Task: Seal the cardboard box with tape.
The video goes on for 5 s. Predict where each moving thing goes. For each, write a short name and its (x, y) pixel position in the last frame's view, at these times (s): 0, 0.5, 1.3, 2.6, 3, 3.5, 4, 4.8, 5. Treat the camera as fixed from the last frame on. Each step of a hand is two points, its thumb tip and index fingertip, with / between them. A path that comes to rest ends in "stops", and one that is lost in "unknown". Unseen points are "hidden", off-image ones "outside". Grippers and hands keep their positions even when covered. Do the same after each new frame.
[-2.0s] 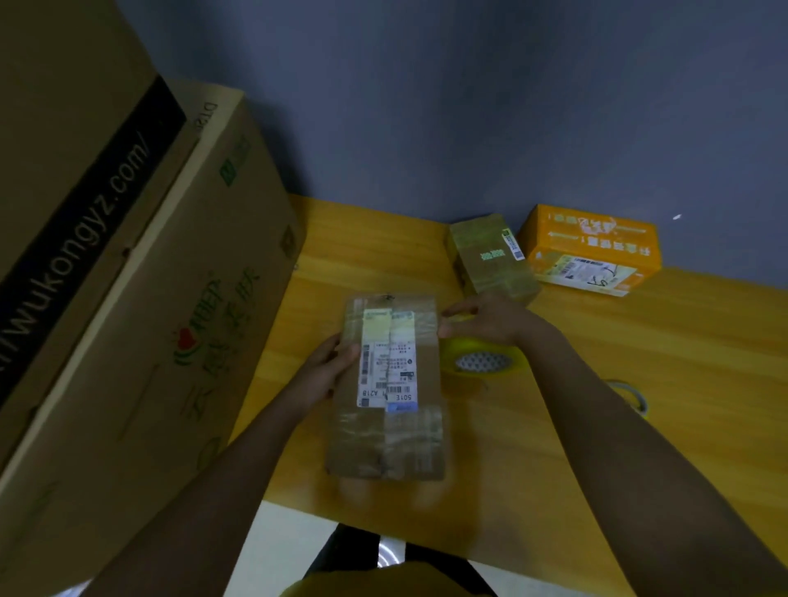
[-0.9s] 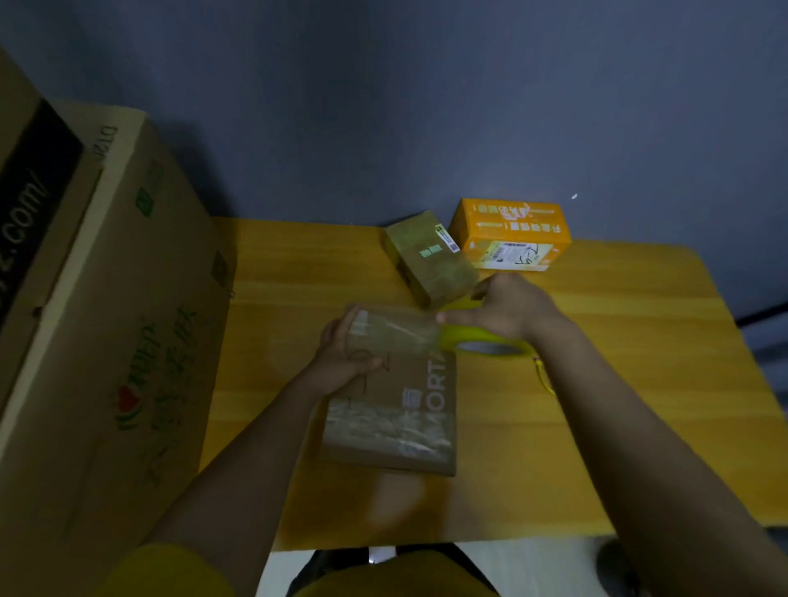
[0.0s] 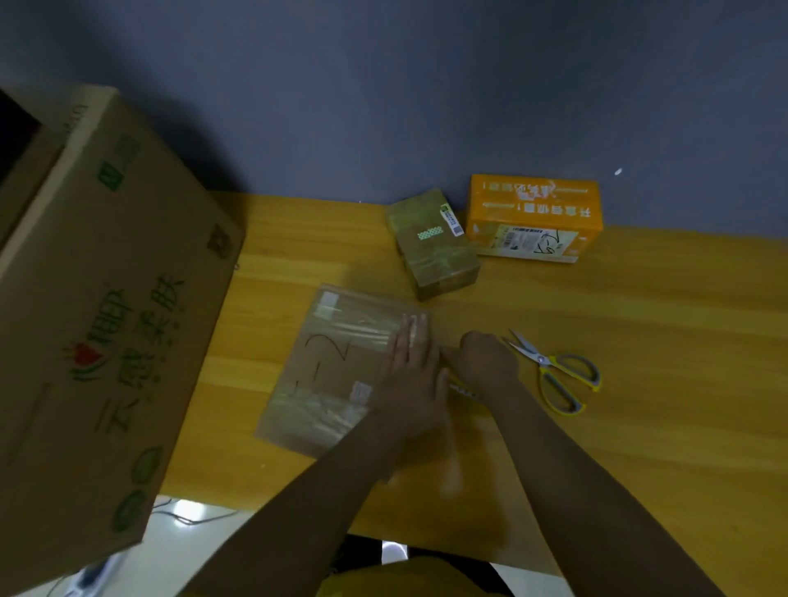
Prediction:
brown AMORTALS cardboard box: (345, 379) (356, 385) (324, 393) (331, 374) (332, 380) (326, 393) (340, 384) stops
yellow tape roll: (465, 385) (467, 379) (316, 309) (417, 357) (413, 339) (315, 315) (469, 365) (458, 382) (460, 386)
left hand: (450, 361)/(435, 334) (360, 331)/(306, 330) (299, 338)/(310, 277) (348, 327)/(311, 289) (368, 336)/(313, 272) (338, 358)/(311, 296) (335, 349)/(307, 291) (393, 353)/(367, 305) (399, 350)/(342, 299)
right hand: (434, 341)/(470, 362) (432, 338)/(479, 353) (267, 263)/(299, 269) (403, 329)/(424, 326) (402, 322)/(420, 313) (267, 310)/(302, 284) (408, 331)/(466, 337) (420, 347)/(469, 357) (425, 343)/(459, 356)

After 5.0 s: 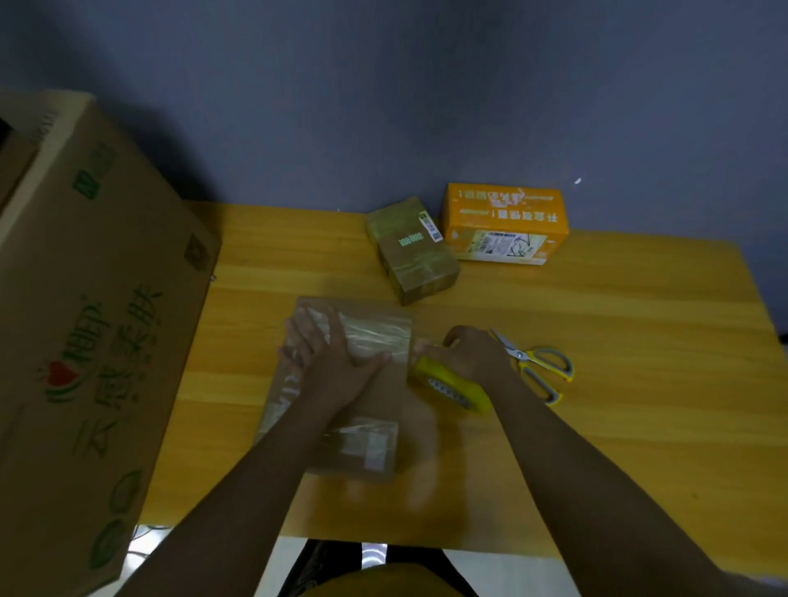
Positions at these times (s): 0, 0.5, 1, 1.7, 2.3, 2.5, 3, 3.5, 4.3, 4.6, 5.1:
brown AMORTALS cardboard box: (339, 384) (346, 383) (339, 386) (338, 364) (348, 348) (364, 360) (381, 346) (367, 325) stops
yellow tape roll: (452, 383) (439, 380) (437, 387) (378, 319) (452, 380) (463, 392) (493, 404) stops
yellow-handled scissors: (534, 364) (534, 364) (534, 364) (534, 364) (534, 364) (534, 364) (541, 360) (528, 350) (512, 347) (538, 343) (501, 327)
left hand: (392, 352)/(332, 305) (341, 369)/(284, 336) (329, 375)/(276, 339) (341, 284)/(353, 276) (343, 297)/(347, 269) (358, 306)/(365, 284) (419, 300)/(406, 284) (430, 308)/(400, 265) (417, 301)/(398, 264) stops
right hand: (417, 344)/(448, 354) (381, 331)/(408, 309) (421, 343)/(439, 357) (353, 280)/(373, 231) (421, 307)/(458, 303) (430, 331)/(467, 322) (529, 368)/(525, 362) (528, 369)/(535, 353) (516, 361)/(516, 348) (524, 366)/(545, 353) (495, 351)/(514, 335)

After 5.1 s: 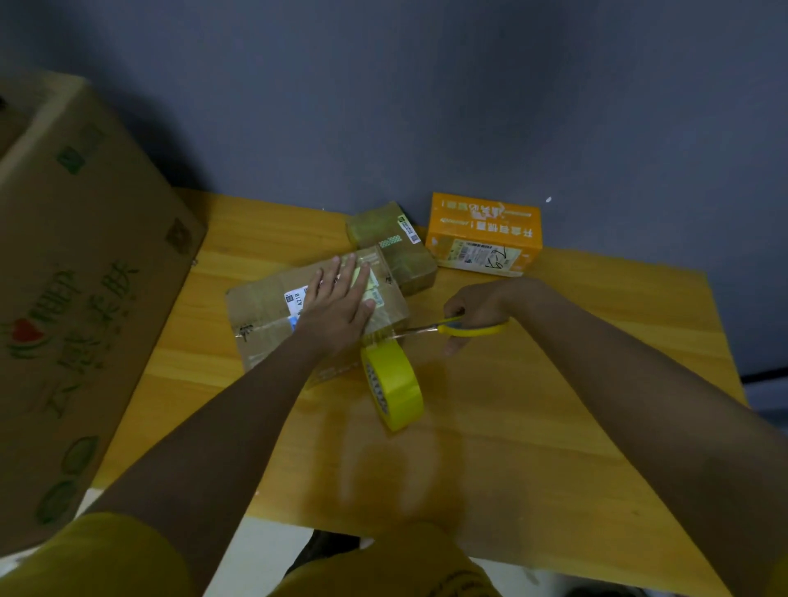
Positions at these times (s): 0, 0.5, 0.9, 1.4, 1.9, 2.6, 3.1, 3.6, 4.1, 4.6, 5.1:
brown AMORTALS cardboard box: (318, 314) (317, 311) (318, 310) (313, 304) (312, 318) (295, 306) (271, 286) (275, 287) (274, 280) (278, 270) (286, 268)
yellow-handled scissors: (451, 327) (473, 349) (449, 362) (465, 373) stops
left hand: (372, 298)/(364, 261) (370, 294)/(362, 258) (393, 328)/(363, 259) (369, 321)/(356, 252) (327, 307)/(308, 275) (214, 252)/(225, 278) (265, 275)/(257, 250) (266, 279)/(259, 249) (229, 277)/(194, 261) (261, 245)/(264, 217) (271, 254)/(237, 213)
right hand: (439, 348)/(461, 336) (459, 366)/(493, 356) (455, 371)/(464, 375) (368, 316)/(375, 292) (316, 245)/(328, 236) (341, 281)/(359, 262) (316, 313)/(325, 280) (294, 266)/(308, 244) (317, 263)/(338, 232) (310, 210)/(323, 186) (314, 235)/(352, 220)

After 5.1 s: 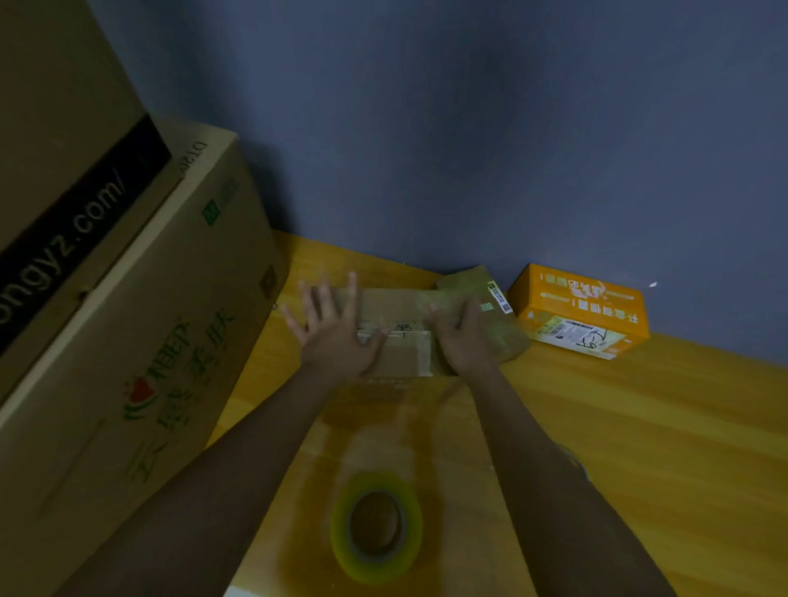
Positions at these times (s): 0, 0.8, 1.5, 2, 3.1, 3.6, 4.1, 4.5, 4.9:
brown AMORTALS cardboard box: (392, 335) (362, 366) (358, 359) (364, 393) stops
yellow tape roll: (376, 527) (376, 527) (376, 527) (384, 513) (473, 551) (494, 551) (496, 512) (501, 488) (513, 483)
left hand: (387, 323)/(354, 275) (353, 399)/(326, 387) (361, 353)/(355, 319) (339, 466)/(343, 454) (446, 560)/(449, 518) (462, 526)/(499, 491) (477, 497)/(498, 472) (479, 468)/(479, 399) (474, 473)/(516, 405)
right hand: (431, 306)/(463, 291) (438, 406)/(441, 368) (402, 429)/(407, 391) (367, 565)/(376, 532) outside/(466, 558) (536, 584)/(516, 570) (555, 545)/(510, 484) (557, 531)/(505, 455) (557, 512)/(512, 444)

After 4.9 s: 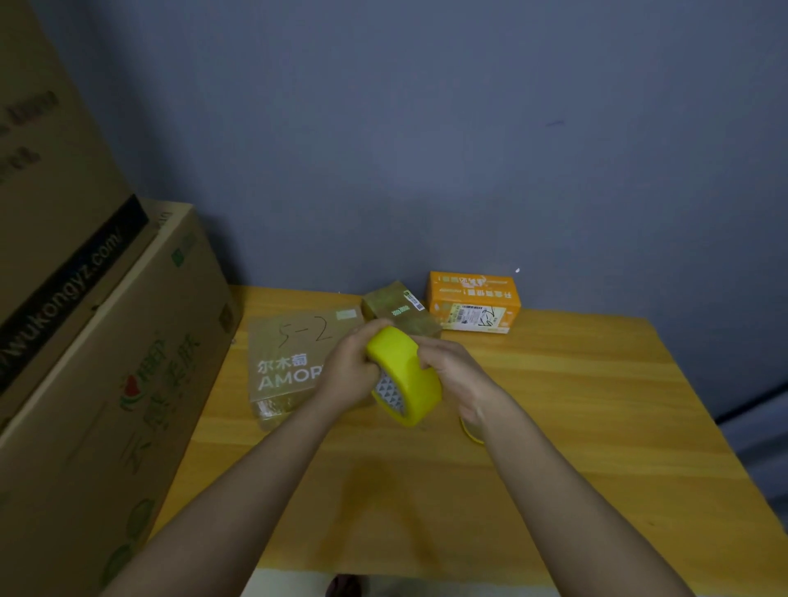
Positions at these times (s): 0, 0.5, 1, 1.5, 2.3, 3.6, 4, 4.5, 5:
yellow tape roll: (403, 377) (395, 376) (395, 374) (398, 386) (372, 425) (392, 378) (401, 407) (394, 398) (391, 401)
left hand: (371, 367)/(396, 327) (367, 363)/(381, 323) (387, 346)/(391, 344) (387, 354)/(385, 357) (349, 372)/(348, 373) (288, 349)/(285, 353) (276, 358)/(270, 361) (269, 372)/(265, 374) (274, 374)/(268, 340)
right hand: (415, 367)/(388, 341) (405, 368)/(392, 349) (395, 366)/(388, 345) (395, 380)/(397, 351) (372, 409)/(373, 384) (369, 357)/(379, 351) (367, 380)/(388, 379) (352, 383)/(375, 374) (353, 386)/(375, 370)

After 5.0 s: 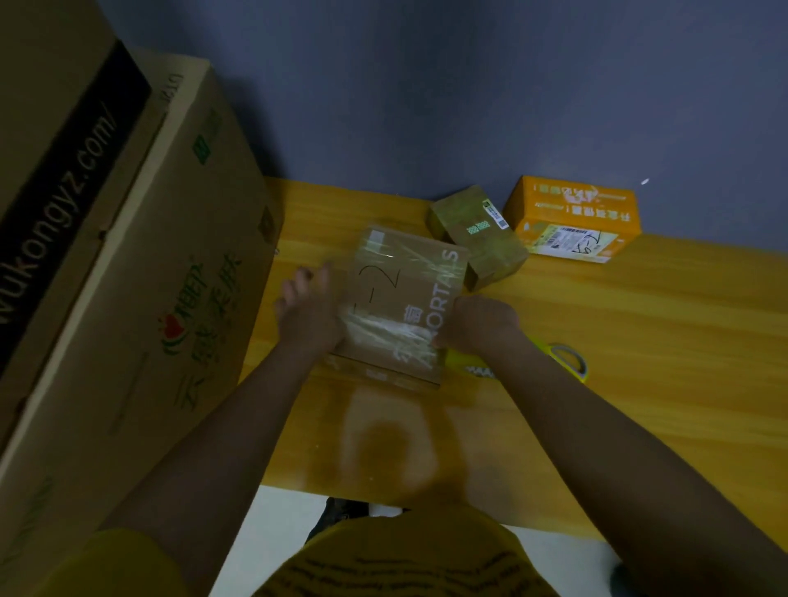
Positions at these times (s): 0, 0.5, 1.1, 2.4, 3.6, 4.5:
brown AMORTALS cardboard box: (398, 305) (411, 306) (421, 304) (370, 325) (373, 304) (413, 313)
yellow tape roll: (483, 362) (501, 375) (498, 389) (443, 337) (459, 357) (445, 329)
left hand: (335, 309)/(325, 267) (387, 309)/(368, 274) (416, 321)/(382, 285) (364, 343)/(365, 294) (354, 310)/(307, 298) (386, 317)/(387, 282)
right hand: (433, 336)/(457, 314) (483, 341)/(506, 357) (452, 358)/(494, 368) (410, 293)/(448, 311) (418, 330)/(466, 333) (389, 306)/(427, 308)

